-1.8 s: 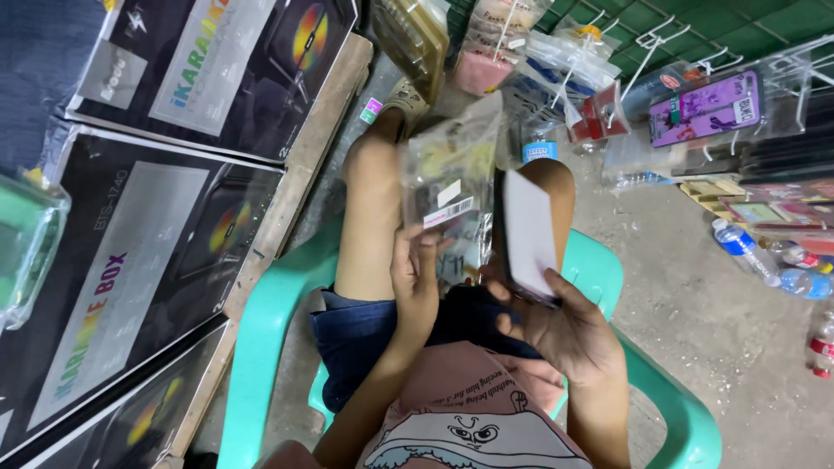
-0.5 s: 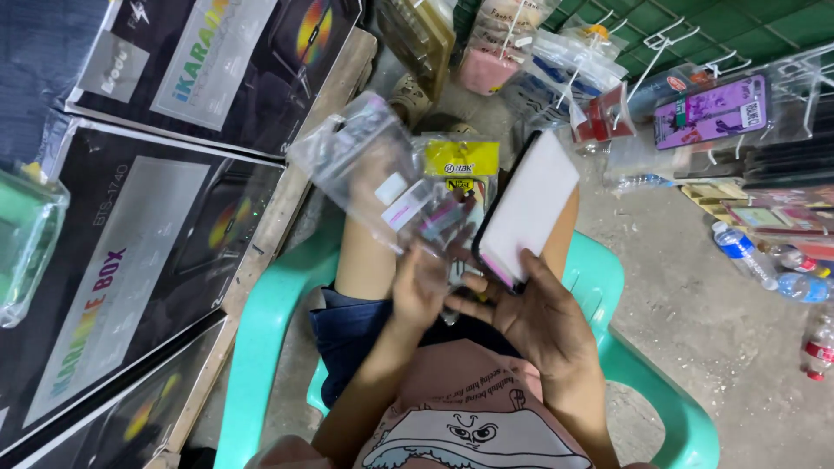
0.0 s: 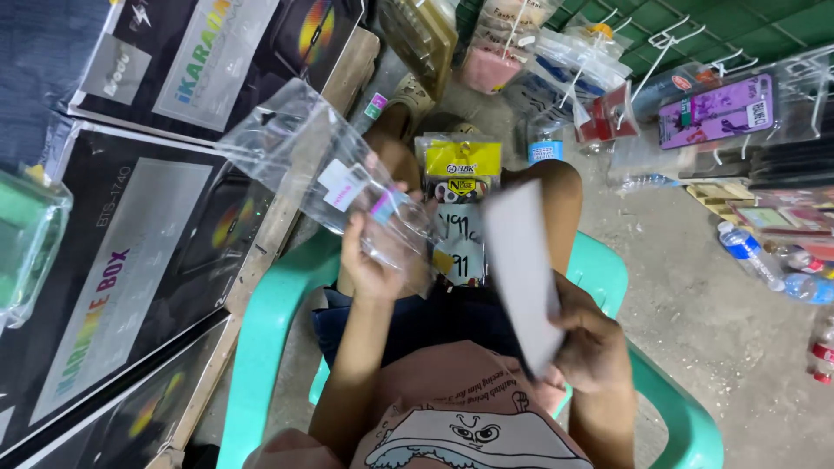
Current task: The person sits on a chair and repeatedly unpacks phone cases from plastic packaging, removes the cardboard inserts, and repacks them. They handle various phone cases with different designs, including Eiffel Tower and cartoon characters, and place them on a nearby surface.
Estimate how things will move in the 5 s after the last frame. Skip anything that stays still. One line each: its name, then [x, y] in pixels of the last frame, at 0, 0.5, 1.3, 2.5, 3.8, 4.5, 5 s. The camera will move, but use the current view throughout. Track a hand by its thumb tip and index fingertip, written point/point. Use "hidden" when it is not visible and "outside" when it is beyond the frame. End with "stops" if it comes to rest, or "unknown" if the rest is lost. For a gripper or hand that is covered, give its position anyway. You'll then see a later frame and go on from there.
clear plastic sleeve with barcode label: [332, 180] [341, 179] [353, 178] [368, 182] [398, 195] [415, 198] [422, 198]
purple Eiffel Tower phone case: [524, 276] [477, 315] [472, 296] [441, 269] [430, 240] [435, 232] [438, 228]
left hand: [353, 216]/[381, 177] [351, 211]/[385, 165] [356, 207]/[397, 175] [357, 204]/[409, 167] [391, 212]/[443, 187] [407, 220]/[466, 200] [413, 220]/[473, 202]
right hand: [565, 313]/[534, 263] [534, 329]/[502, 291] [523, 315]/[498, 272] [481, 350]/[490, 277] [462, 317]/[504, 244] [461, 313]/[506, 245] [461, 309]/[507, 244]

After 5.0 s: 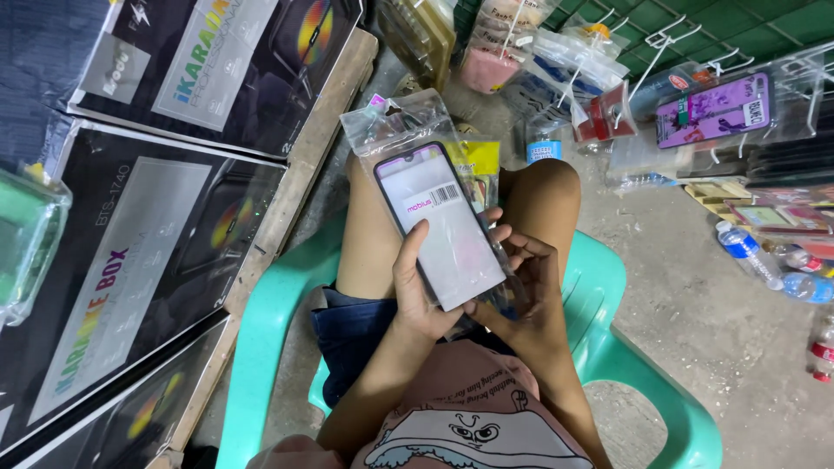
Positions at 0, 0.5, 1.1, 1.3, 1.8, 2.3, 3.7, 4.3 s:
clear plastic sleeve with barcode label: [424, 195] [431, 196] [425, 186] [422, 179] [432, 185] [439, 187] [446, 180] [489, 170]
purple Eiffel Tower phone case: [439, 225] [444, 219] [436, 207] [431, 199] [440, 203] [445, 204] [450, 197] [485, 197]
left hand: [415, 218]/[475, 199] [430, 225]/[482, 204] [434, 233]/[478, 192] [443, 244]/[469, 187] [452, 240]/[477, 194] [451, 265]/[481, 193] [456, 263]/[468, 234] [463, 247]/[481, 213]
right hand: [463, 307]/[509, 242] [465, 303]/[510, 243] [473, 323]/[509, 238] [473, 344]/[522, 238] [487, 286]/[495, 266] [496, 293]/[498, 281] [497, 302]/[486, 272] [498, 278]/[507, 267]

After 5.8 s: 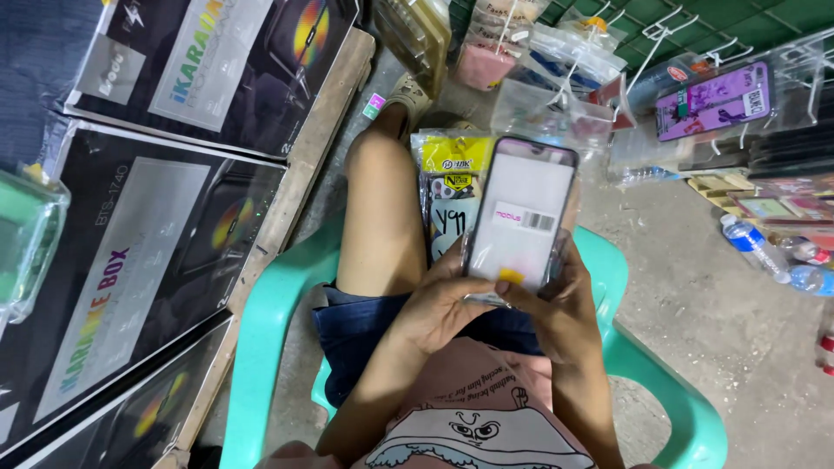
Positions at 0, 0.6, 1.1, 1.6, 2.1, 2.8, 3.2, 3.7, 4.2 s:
clear plastic sleeve with barcode label: [530, 193] [531, 194] [533, 204] [642, 220] [512, 233] [69, 229] stops
purple Eiffel Tower phone case: [521, 218] [522, 220] [526, 225] [627, 241] [517, 240] [67, 231] stops
yellow-topped plastic package marked Y91: [451, 208] [451, 208] [451, 208] [451, 208] [451, 208] [451, 208] [451, 208] [491, 196] [456, 176]
cartoon pirate phone case: [451, 219] [451, 219] [451, 219] [451, 219] [451, 219] [451, 219] [451, 219] [487, 216] [457, 192]
left hand: [488, 285]/[497, 235] [489, 286]/[497, 232] [509, 296]/[503, 243] [605, 388]/[605, 307] [458, 300]/[474, 272] [398, 266]/[396, 234] [471, 276]/[460, 238] [464, 256]/[446, 224] [416, 196]/[460, 193]
right hand: [498, 289]/[525, 230] [511, 275]/[536, 220] [566, 271]/[591, 243] [632, 343]/[666, 315] [542, 292]/[543, 263] [525, 245]/[523, 219] [502, 253]/[508, 228] [475, 251]/[474, 232] [471, 260]/[470, 221]

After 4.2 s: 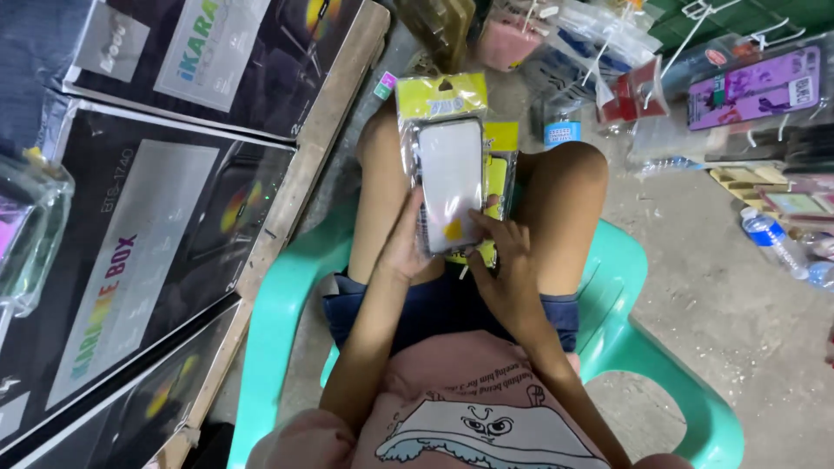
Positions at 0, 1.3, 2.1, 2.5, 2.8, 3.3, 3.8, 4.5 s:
yellow-topped plastic package marked Y91: [446, 167] [431, 163] [430, 166] [425, 167] [423, 159] [421, 156] [394, 159] [410, 179]
cartoon pirate phone case: [450, 185] [433, 185] [429, 191] [421, 188] [423, 181] [433, 177] [410, 177] [447, 206]
white cardboard insert: [450, 185] [441, 183] [439, 188] [434, 185] [434, 178] [436, 174] [413, 174] [437, 199]
left hand: [419, 183]/[467, 181] [436, 196]/[471, 179] [429, 196]/[471, 176] [421, 185]/[466, 165] [413, 174]/[462, 159] [424, 174]/[460, 150] [390, 167]/[444, 140] [403, 225]/[460, 165]
right hand: [474, 254]/[474, 213] [460, 238]/[468, 227] [465, 249]/[466, 239] [464, 260]/[466, 250] [501, 275]/[480, 277] [488, 285]/[486, 245] [472, 290]/[471, 276] [492, 258]/[490, 253]

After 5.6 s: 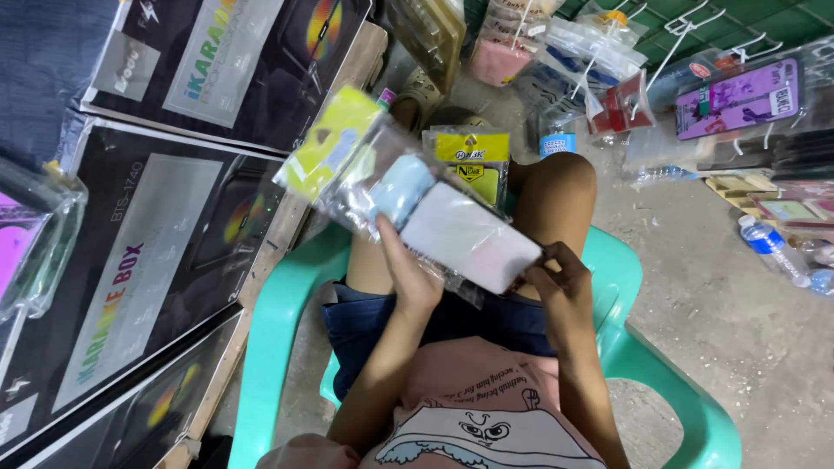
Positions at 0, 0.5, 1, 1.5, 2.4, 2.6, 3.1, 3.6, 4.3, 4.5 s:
yellow-topped plastic package marked Y91: [371, 186] [398, 185] [467, 210] [467, 183] stops
cartoon pirate phone case: [469, 237] [605, 217] [552, 205] [489, 229] [488, 238] [490, 237] [506, 240] [505, 244] [490, 243] [493, 246]
white cardboard insert: [469, 237] [605, 217] [555, 204] [492, 229] [570, 246] [571, 246] [586, 230] stops
green and pink wipe sachets: hidden hidden hidden hidden [497, 255] [500, 254] [534, 259] [550, 268] [567, 260] [568, 258]
clear screen protector: hidden hidden hidden hidden [488, 238] [490, 237] [509, 241] [507, 244] [490, 243] [493, 246]
left hand: [374, 215]/[429, 175] [397, 203]/[385, 184] [459, 218]/[421, 174] [465, 221]/[520, 212] [449, 201]/[517, 204] [451, 200]/[521, 203] [481, 210]/[531, 211] [484, 220]/[525, 207] [455, 210]/[518, 203] [465, 211]/[522, 207]
right hand: [530, 273]/[531, 265] [595, 283]/[631, 242] [518, 280]/[548, 231] [482, 296]/[549, 239] [563, 289]/[586, 281] [560, 289]/[584, 277] [493, 282]/[545, 245] [501, 274]/[545, 245] [561, 259]/[592, 246] [570, 252]/[608, 237]

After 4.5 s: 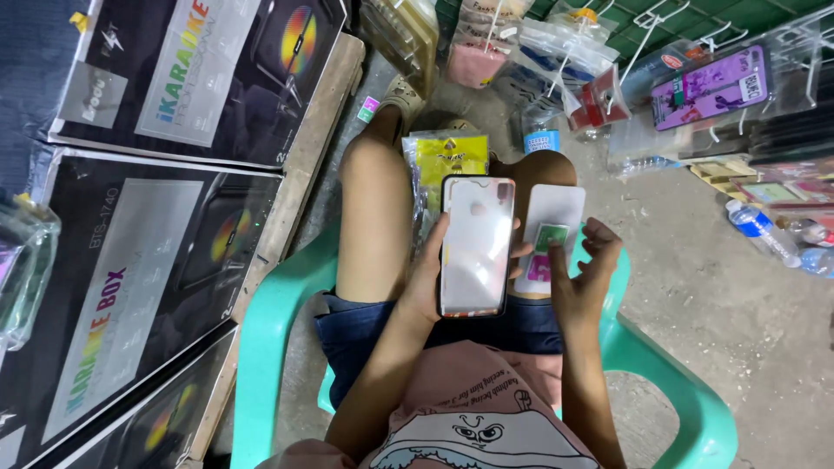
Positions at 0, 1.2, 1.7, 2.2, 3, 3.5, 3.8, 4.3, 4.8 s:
cartoon pirate phone case: [474, 245] [487, 257] [497, 245] [469, 242] [469, 245] [483, 247] [472, 248] [455, 239] [477, 233]
clear screen protector: [474, 245] [487, 257] [504, 261] [556, 237] [513, 246] [487, 249] [537, 234] [555, 235] [545, 240]
left hand: [443, 212]/[500, 204] [457, 225]/[503, 226] [490, 255]/[494, 210] [453, 219]/[486, 210] [429, 225]/[449, 202] [445, 228]/[482, 220] [432, 225]/[478, 216] [431, 219]/[467, 210] [454, 231]/[451, 196]
right hand: [552, 244]/[589, 227] [507, 260]/[544, 209] [483, 265]/[555, 207] [571, 240]/[587, 196] [526, 254]/[535, 200] [498, 253]/[505, 210] [544, 235]/[542, 204] [575, 240]/[590, 206] [566, 247]/[588, 195]

